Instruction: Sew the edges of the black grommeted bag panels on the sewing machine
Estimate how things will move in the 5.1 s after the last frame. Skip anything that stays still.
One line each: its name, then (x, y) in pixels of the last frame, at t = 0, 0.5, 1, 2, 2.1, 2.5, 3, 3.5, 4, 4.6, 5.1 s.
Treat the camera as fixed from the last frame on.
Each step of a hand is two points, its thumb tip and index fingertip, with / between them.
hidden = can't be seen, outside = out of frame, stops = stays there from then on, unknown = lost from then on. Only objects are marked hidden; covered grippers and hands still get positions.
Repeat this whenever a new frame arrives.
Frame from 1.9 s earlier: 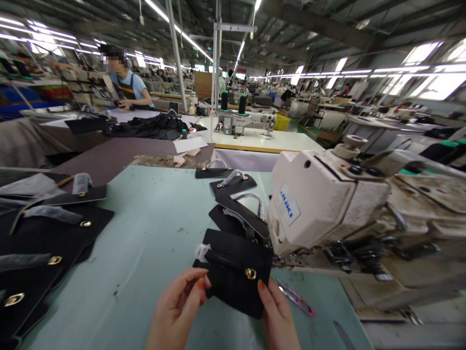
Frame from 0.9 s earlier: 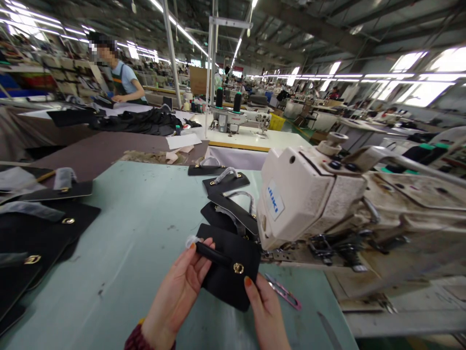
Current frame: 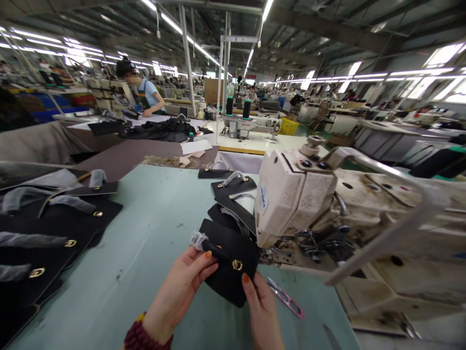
black bag panel with handle and gold rings: (227, 262) (219, 261) (213, 253) (210, 253) (211, 253) (212, 255) (217, 260) (221, 264) (225, 263) (223, 262) (221, 275)
left hand: (213, 253)/(214, 243) (193, 237)/(199, 234) (190, 245)/(199, 232) (193, 250)/(203, 237) (192, 250)/(202, 237) (189, 245)/(202, 236) (192, 246)/(211, 240) (198, 259)/(209, 246) (237, 282)/(240, 234) (238, 275)/(250, 241) (243, 279)/(248, 248)

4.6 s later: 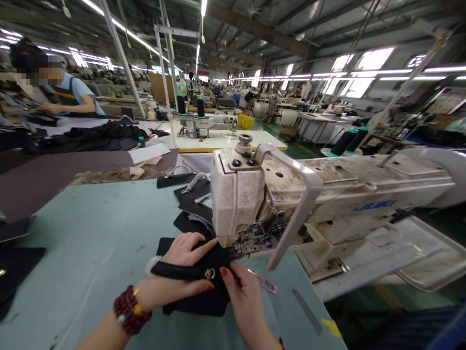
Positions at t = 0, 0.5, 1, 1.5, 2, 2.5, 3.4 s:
black bag panel with handle and gold rings: (193, 277) (191, 293) (192, 295) (191, 291) (189, 286) (187, 284) (189, 276)
left hand: (211, 284)/(218, 244) (216, 286)/(218, 252) (219, 285)/(218, 253) (217, 279)/(217, 252) (211, 279)/(214, 246) (211, 275)/(215, 249) (215, 263)/(219, 247)
right hand: (225, 269)/(221, 282) (231, 264)/(227, 282) (231, 264)/(232, 284) (233, 260)/(230, 281) (231, 272)/(226, 288) (232, 271)/(226, 289) (232, 259)/(227, 276)

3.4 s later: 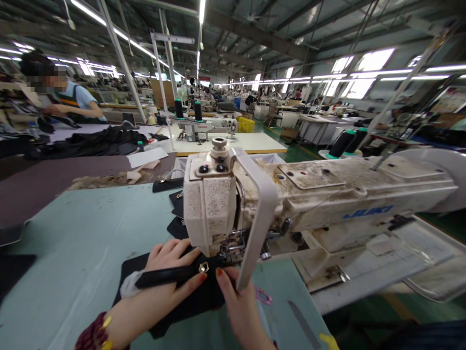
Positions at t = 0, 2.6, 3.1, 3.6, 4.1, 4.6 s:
black bag panel with handle and gold rings: (173, 287) (167, 283) (171, 271) (179, 279) stops
left hand: (202, 273)/(207, 255) (204, 265)/(205, 259) (204, 254)/(208, 254) unknown
right hand: (219, 269)/(216, 287) (220, 281)/(222, 306) (220, 268)/(220, 289) (218, 264)/(219, 291) (226, 271)/(219, 287) (217, 274)/(214, 285)

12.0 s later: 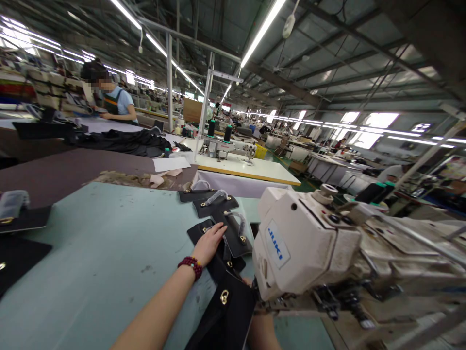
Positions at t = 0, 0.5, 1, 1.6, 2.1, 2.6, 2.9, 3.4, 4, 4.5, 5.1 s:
black bag panel with handle and gold rings: (226, 319) (226, 319) (226, 319) outside outside outside outside outside outside outside outside
black bag panel with plastic-wrapped handle: (213, 245) (240, 231) (240, 231) hidden hidden hidden hidden hidden hidden hidden hidden
left hand: (220, 235)/(227, 228) (219, 274)/(224, 274) (199, 254)/(209, 247) (241, 319)/(245, 284) (244, 325)/(244, 297) (243, 336)/(231, 287) outside/(209, 331) outside/(252, 345) (265, 345)/(254, 337) (272, 336)/(264, 343) (267, 328)/(259, 337)

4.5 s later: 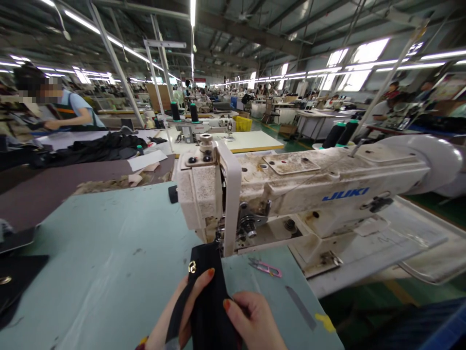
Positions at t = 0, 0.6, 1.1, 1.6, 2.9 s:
black bag panel with handle and gold rings: (210, 306) (208, 297) (208, 291) (207, 285) (209, 287)
left hand: (214, 269)/(216, 275) (216, 264)/(215, 273) (214, 255)/(217, 254) (209, 246)/(214, 247) (210, 253)/(214, 256)
right hand: (223, 301)/(231, 326) (220, 293)/(235, 317) (221, 279)/(227, 304) (219, 267)/(225, 291) (216, 255)/(220, 274)

